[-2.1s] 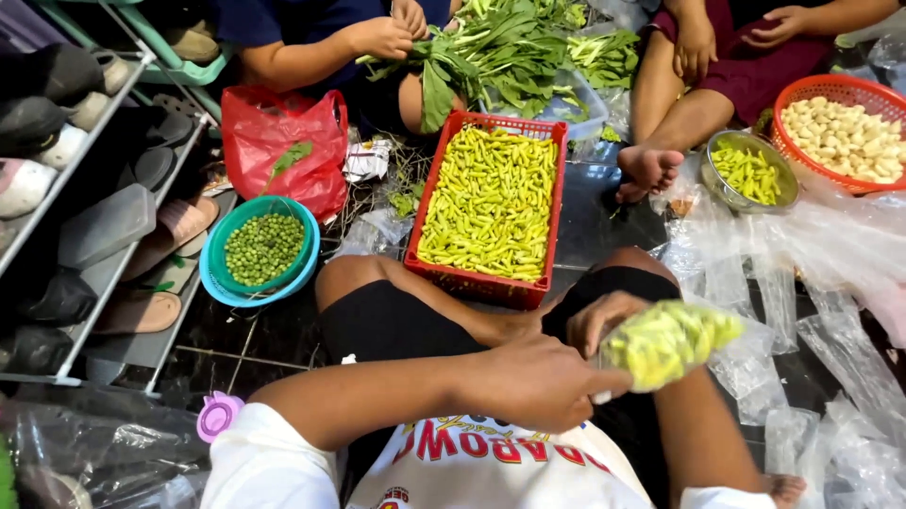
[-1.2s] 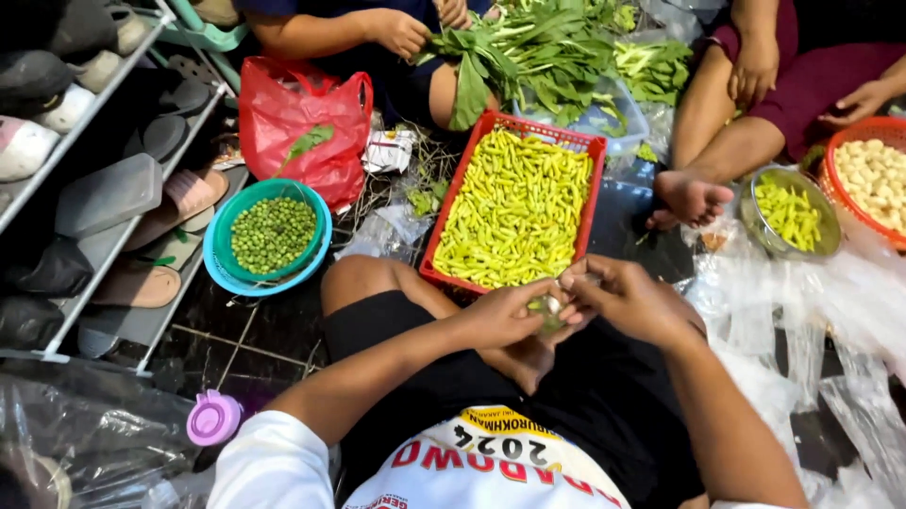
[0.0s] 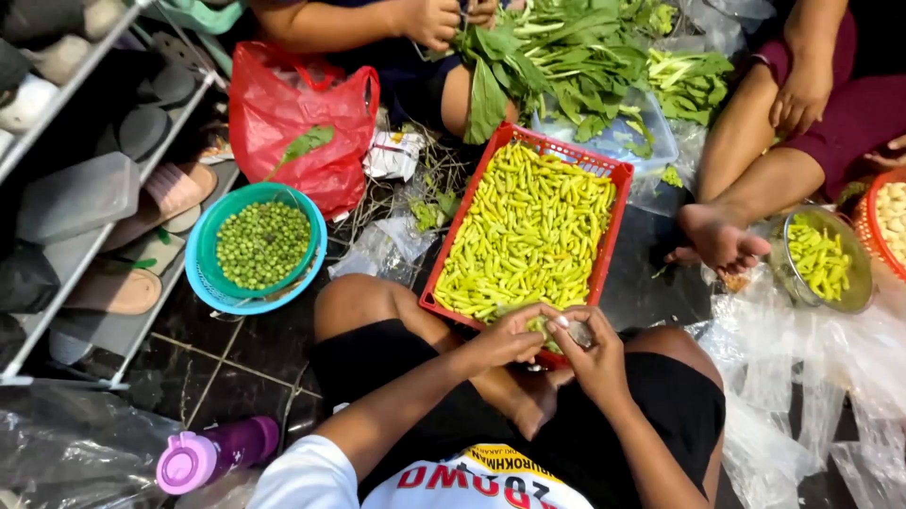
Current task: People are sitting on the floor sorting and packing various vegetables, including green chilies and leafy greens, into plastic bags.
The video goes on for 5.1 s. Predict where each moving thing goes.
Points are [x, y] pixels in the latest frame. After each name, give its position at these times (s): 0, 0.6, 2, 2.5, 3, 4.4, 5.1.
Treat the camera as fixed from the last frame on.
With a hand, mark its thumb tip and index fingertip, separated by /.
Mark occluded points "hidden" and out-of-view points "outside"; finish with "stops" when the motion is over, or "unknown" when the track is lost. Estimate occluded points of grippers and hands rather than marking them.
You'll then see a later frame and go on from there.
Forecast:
small plastic bag filled with green chilies: [558, 332] [542, 361] [553, 352] [552, 351] [560, 378] [550, 365] [548, 352]
left hand: [542, 339]/[565, 319] [526, 348]/[548, 351] [542, 370]/[541, 367] [549, 367]/[560, 360] [544, 373]/[534, 385] [530, 370]/[529, 388] [527, 373]/[528, 384]
right hand: [550, 327]/[561, 322] [550, 370]/[556, 362] [560, 355]/[578, 334] [565, 368]/[557, 354] [559, 386]/[566, 389] [553, 381]/[548, 374] [545, 373]/[550, 371]

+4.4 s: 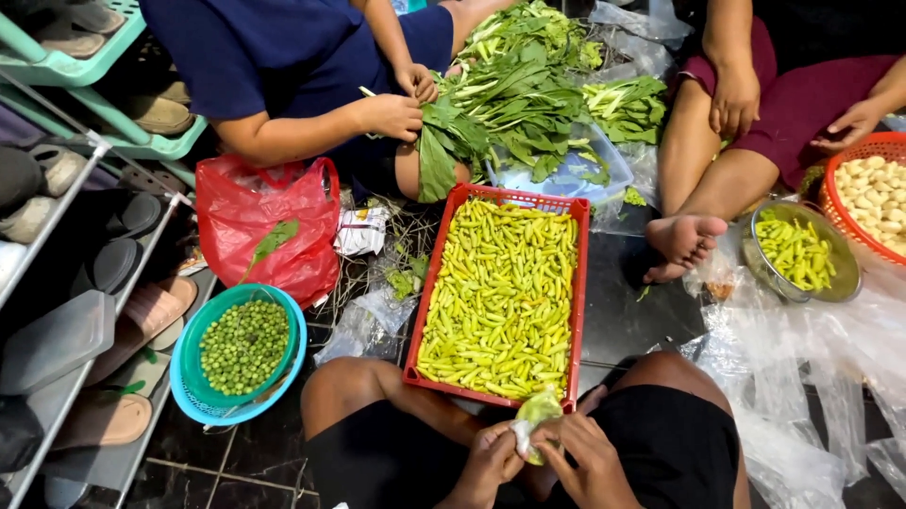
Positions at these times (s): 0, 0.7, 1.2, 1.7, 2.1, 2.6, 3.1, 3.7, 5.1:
small plastic bag filled with green chilies: [537, 424] [529, 412] [528, 405] [538, 421] [541, 422] [547, 438] [539, 413] [535, 414] [552, 452]
left hand: [521, 429]/[523, 451] [518, 435]/[520, 448] [511, 410]/[509, 435] [526, 421]/[525, 440] [532, 439]/[531, 458] [521, 425]/[518, 449] [517, 421]/[510, 439] [522, 422]/[517, 441] [527, 437]/[519, 458]
right hand: [536, 445]/[532, 437] [522, 441]/[528, 437] [523, 449]/[518, 438] [536, 449]/[523, 430] [531, 455]/[532, 448] [532, 441]/[534, 431] [531, 452]/[524, 428] [529, 437]/[537, 443] [544, 459]/[549, 459]

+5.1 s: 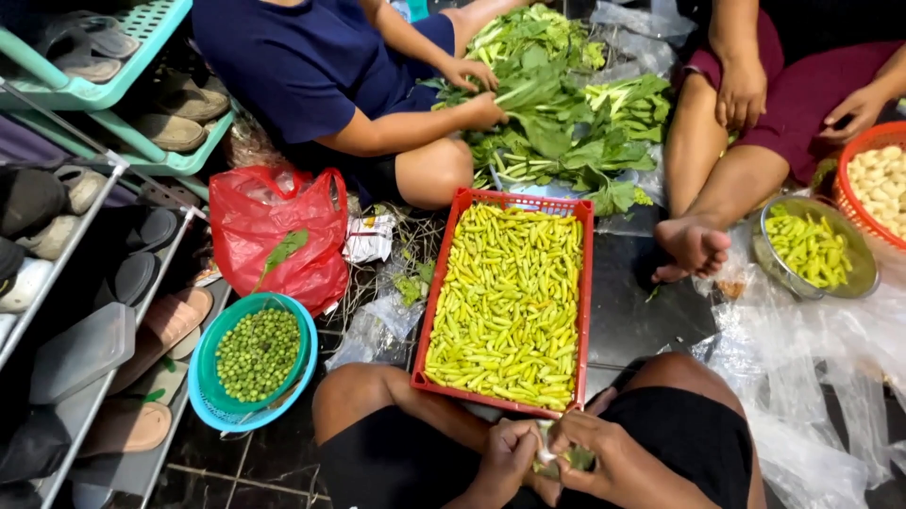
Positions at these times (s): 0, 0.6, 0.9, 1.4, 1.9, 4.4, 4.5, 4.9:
small plastic bag filled with green chilies: [559, 451] [553, 443] [552, 408] [557, 414] [551, 410] [577, 416] [519, 400] [514, 431]
left hand: [534, 437]/[527, 457] [530, 419]/[517, 439] [526, 415]/[530, 439] [533, 425]/[533, 453] [531, 429]/[522, 446] unknown
right hand: [551, 458]/[555, 458] [543, 429]/[541, 432] [545, 442]/[531, 426] [541, 446]/[546, 446] [545, 446]/[544, 447] [581, 457]/[560, 436] [572, 448]/[554, 429] [547, 442]/[533, 435]

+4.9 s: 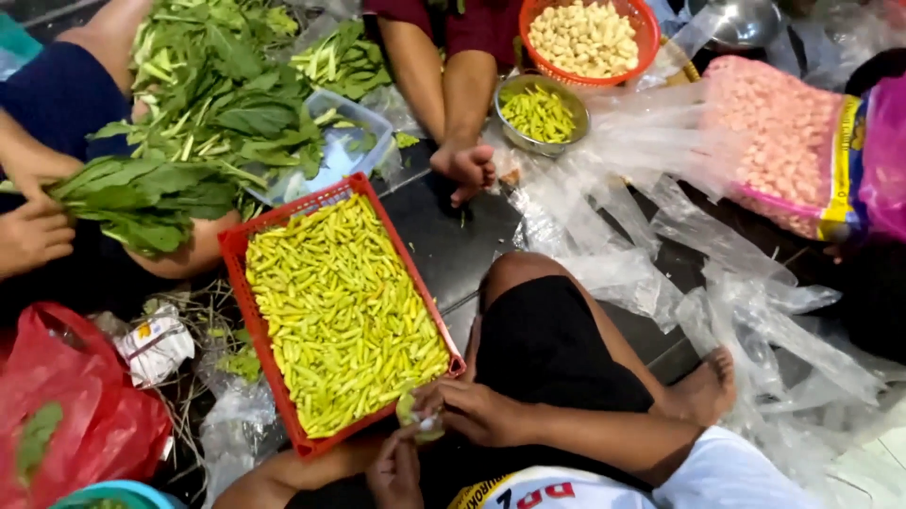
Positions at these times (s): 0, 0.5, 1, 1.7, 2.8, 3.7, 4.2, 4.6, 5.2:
small plastic bag filled with green chilies: [420, 411] [505, 300] [563, 116] [528, 102] stops
long clear plastic bag: hidden hidden hidden [598, 238] [460, 385] [483, 414] [422, 485] [468, 488] [396, 445]
left hand: [403, 432]/[421, 425] [350, 436]/[375, 450] [368, 452]/[386, 466] [413, 435]/[430, 452] [468, 460]/[469, 455] [476, 474]/[476, 479] [469, 486]/[483, 507] outside [424, 449]/[430, 457]
right hand: [441, 410]/[428, 411] [550, 274]/[545, 267] [587, 124]/[592, 123] [605, 246]/[601, 243] [482, 468]/[462, 451] outside/[493, 506] [490, 481]/[466, 479] [487, 477]/[491, 480] [415, 480]/[399, 478]

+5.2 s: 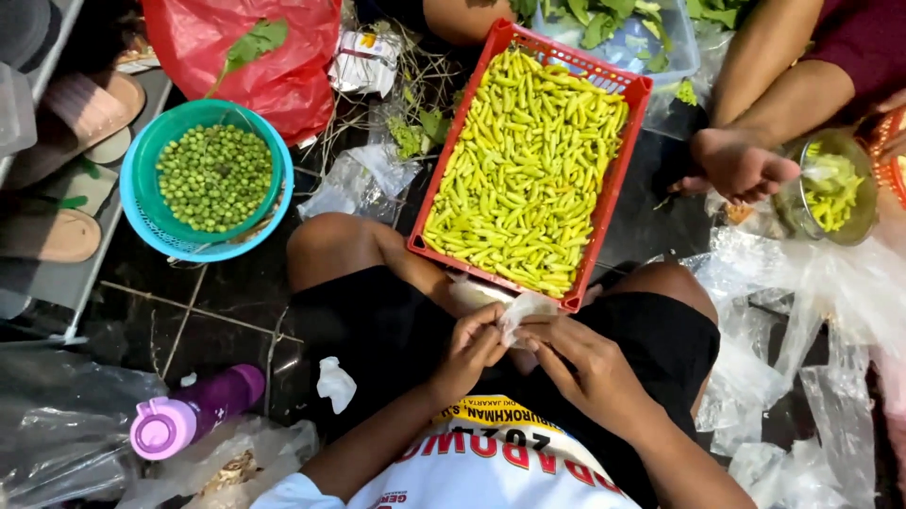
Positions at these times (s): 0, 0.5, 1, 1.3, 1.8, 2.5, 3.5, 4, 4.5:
long clear plastic bag: [507, 307] [492, 223] [458, 180] [455, 171] [465, 179] [462, 182] [475, 160] [472, 173] [472, 176]
handful of green chilies: hidden hidden hidden [535, 188] [568, 180] [549, 194] [546, 197] [540, 195] [530, 197]
left hand: [504, 330]/[504, 340] [508, 285]/[515, 279] [490, 218]/[489, 214] [498, 207]/[496, 203] [508, 219]/[506, 211] [517, 226]/[522, 218] [520, 231]/[533, 219] [508, 234]/[524, 221] [505, 232]/[521, 218]
right hand: [525, 344]/[511, 331] [521, 271]/[523, 244] [516, 168]/[522, 144] [503, 217]/[508, 177] [548, 192]/[539, 170] [543, 215]/[528, 186] [541, 202]/[537, 166] [543, 205]/[531, 150] [542, 201]/[527, 149]

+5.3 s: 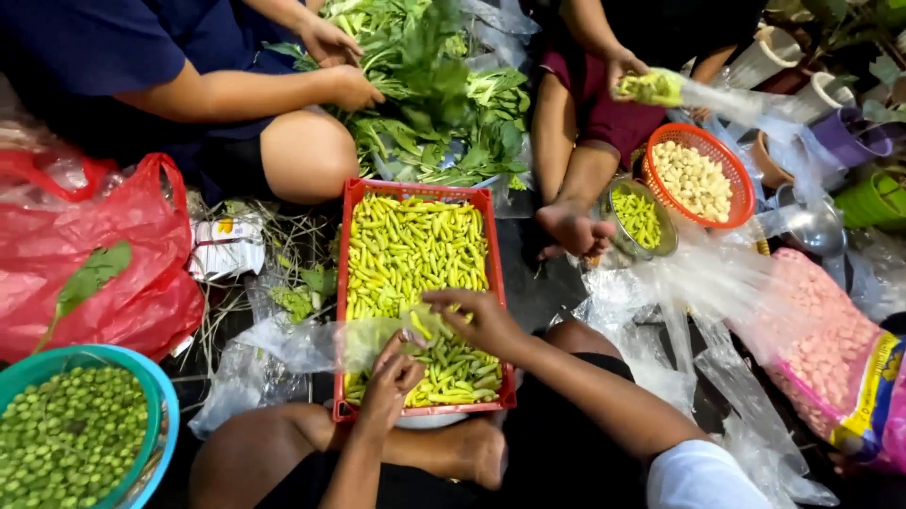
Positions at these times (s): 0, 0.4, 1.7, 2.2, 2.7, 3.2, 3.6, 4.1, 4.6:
right hand: [440, 308]/[424, 291] [425, 360]/[433, 321] [438, 330]/[426, 292] [441, 359]/[419, 335] [439, 330]/[422, 317] [445, 336]/[430, 310] [438, 329]/[438, 329] [438, 288]/[429, 274] [433, 351]/[428, 321]

